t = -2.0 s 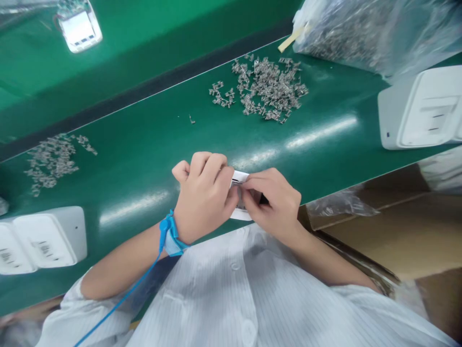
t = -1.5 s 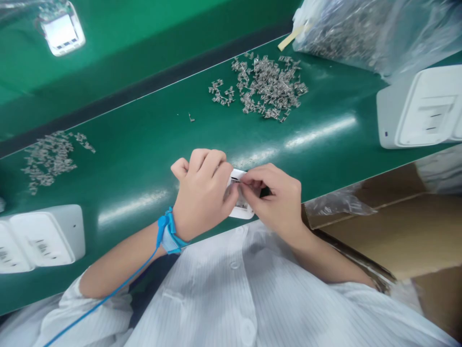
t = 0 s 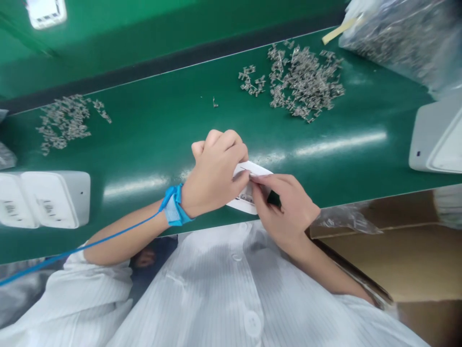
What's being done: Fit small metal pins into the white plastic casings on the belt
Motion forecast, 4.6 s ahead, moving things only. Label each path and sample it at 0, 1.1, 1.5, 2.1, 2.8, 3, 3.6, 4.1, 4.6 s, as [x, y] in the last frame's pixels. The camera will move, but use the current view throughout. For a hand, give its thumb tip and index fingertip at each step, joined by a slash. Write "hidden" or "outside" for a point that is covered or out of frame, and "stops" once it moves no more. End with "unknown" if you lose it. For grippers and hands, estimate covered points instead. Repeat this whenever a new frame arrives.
white plastic casing: [248, 187] [246, 188] [240, 183] [195, 177] [134, 198] [113, 200] [99, 201] [96, 197] [96, 197]
left hand: [241, 168]/[241, 168] [234, 166]/[241, 170] [233, 182]/[230, 158] [177, 195]/[172, 190] [117, 212]/[114, 208] [100, 217]/[89, 215] [89, 218]/[67, 223] [85, 218]/[61, 225] unknown
right hand: [257, 183]/[250, 179] [261, 177]/[249, 169] [246, 177]/[245, 166] [212, 196]/[218, 183] [200, 205]/[204, 188] [207, 204]/[209, 189] [256, 165]/[258, 161] [252, 165]/[252, 166] [283, 147]/[279, 141]

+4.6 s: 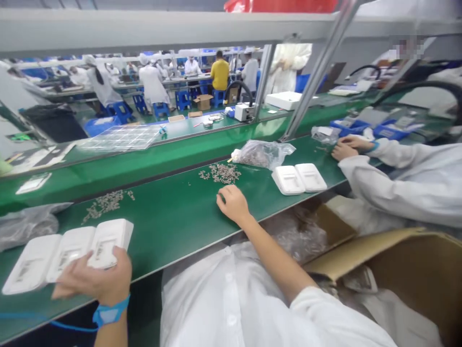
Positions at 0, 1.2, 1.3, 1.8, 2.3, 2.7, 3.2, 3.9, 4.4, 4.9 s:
white plastic casing: [288, 179] [227, 223] [225, 224] [214, 215] [209, 215] [209, 213] [209, 212] stops
small metal pin: hidden hidden hidden [189, 188] [190, 192] [190, 195] [191, 200] stops
right hand: [221, 195]/[222, 194] [189, 185]/[189, 190] [189, 187]/[189, 191] [188, 187]/[187, 188] [189, 199]/[193, 203] [189, 201]/[192, 204] [195, 198]/[194, 199] [195, 199]/[200, 205] [193, 198]/[194, 200] [196, 200]/[196, 204]

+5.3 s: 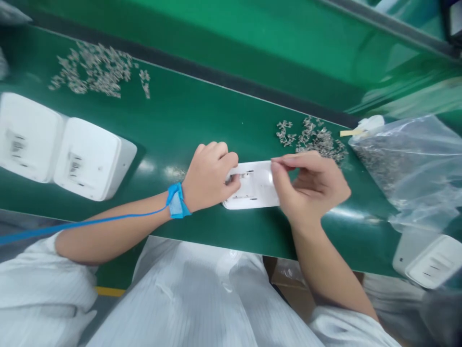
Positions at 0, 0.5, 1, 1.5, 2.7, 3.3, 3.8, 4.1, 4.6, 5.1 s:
small metal pin: hidden hidden hidden [185, 113] [272, 174] [272, 182] [272, 183] [270, 177] [266, 166] [178, 87]
left hand: [235, 175]/[232, 174] [195, 123]/[169, 109] [199, 127]/[175, 111] [180, 120]/[183, 113] [252, 175]/[250, 167] [252, 182]/[252, 181] [247, 192]/[252, 197] [253, 189]/[265, 193] [244, 174]/[251, 177] [218, 142]/[218, 130]
right hand: [277, 166]/[283, 165] [276, 163]/[278, 163] [314, 149]/[319, 149] [318, 147]/[319, 145] [266, 181]/[256, 186] [263, 187]/[261, 194] [261, 194]/[266, 193] [260, 193]/[266, 191] [264, 189]/[263, 190] [275, 184]/[273, 185]

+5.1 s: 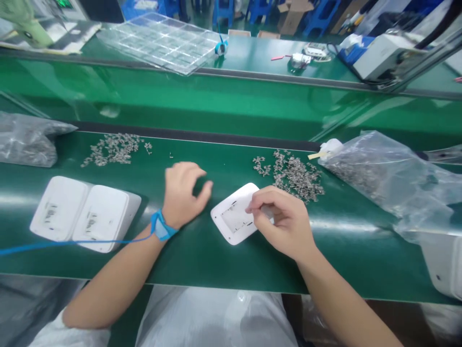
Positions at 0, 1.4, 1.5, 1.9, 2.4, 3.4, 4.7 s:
white plastic casing: [238, 213] [226, 199] [233, 200] [236, 200] stops
left hand: [206, 183]/[204, 175] [226, 210]/[228, 197] [229, 219]/[234, 208] [230, 222]/[235, 218] [230, 220]/[235, 216] [230, 220]/[234, 214] [229, 216]/[234, 211]
right hand: [258, 212]/[253, 213] [243, 200]/[236, 202] [250, 195]/[242, 196] [251, 193]/[243, 194] [251, 194]/[243, 195] [252, 193]/[244, 194] [254, 192]/[246, 191]

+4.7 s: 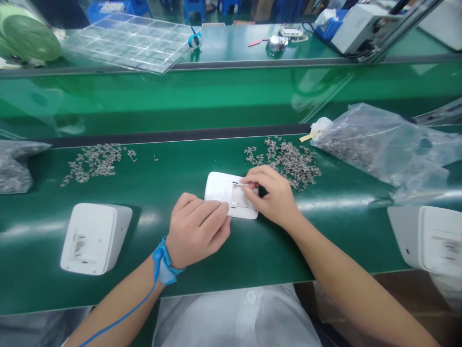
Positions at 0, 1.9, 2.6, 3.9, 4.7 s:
white plastic casing: [232, 196] [84, 232] [69, 232] stops
white plastic casing: [430, 238] [410, 243] [201, 271] [214, 220] [217, 218]
small metal pin: [156, 158] [156, 158] [156, 158] [223, 202] [224, 202]
left hand: [226, 214]/[230, 209] [69, 252]/[28, 255] [188, 235]/[189, 228] [222, 198]/[222, 201] [219, 200]/[222, 199]
right hand: [249, 185]/[241, 185] [336, 222]/[386, 204] [157, 155]/[150, 159] [229, 201]/[229, 207] [233, 199]/[229, 204]

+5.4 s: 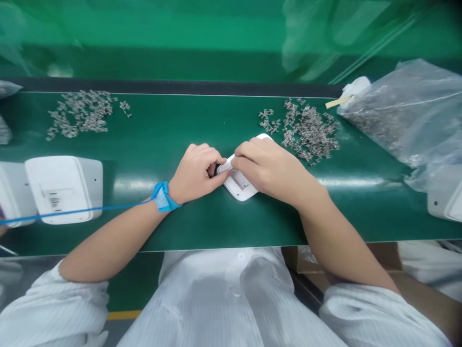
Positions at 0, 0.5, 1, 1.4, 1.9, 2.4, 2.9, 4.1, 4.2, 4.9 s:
white plastic casing: [249, 170] [258, 178] [258, 180] [245, 181] [249, 199] [239, 198] stops
small metal pin: hidden hidden hidden hidden hidden hidden [305, 110] [228, 165] [227, 167] [222, 167]
left hand: [232, 170]/[221, 171] [237, 185]/[224, 184] [232, 188]/[247, 177] [229, 199]/[233, 186] [236, 207]/[236, 194] [229, 185]/[231, 179] [226, 181]/[230, 169] [222, 166]/[221, 165] [222, 167]/[220, 166] [219, 169]/[219, 169]
right hand: [240, 163]/[240, 173] [269, 113]/[273, 89] [281, 129]/[275, 134] [284, 133]/[278, 128] [277, 120]/[272, 124] [283, 129]/[279, 122] [296, 116]/[302, 109] [239, 166]/[233, 176] [237, 168]/[229, 173] [228, 176]/[227, 174]

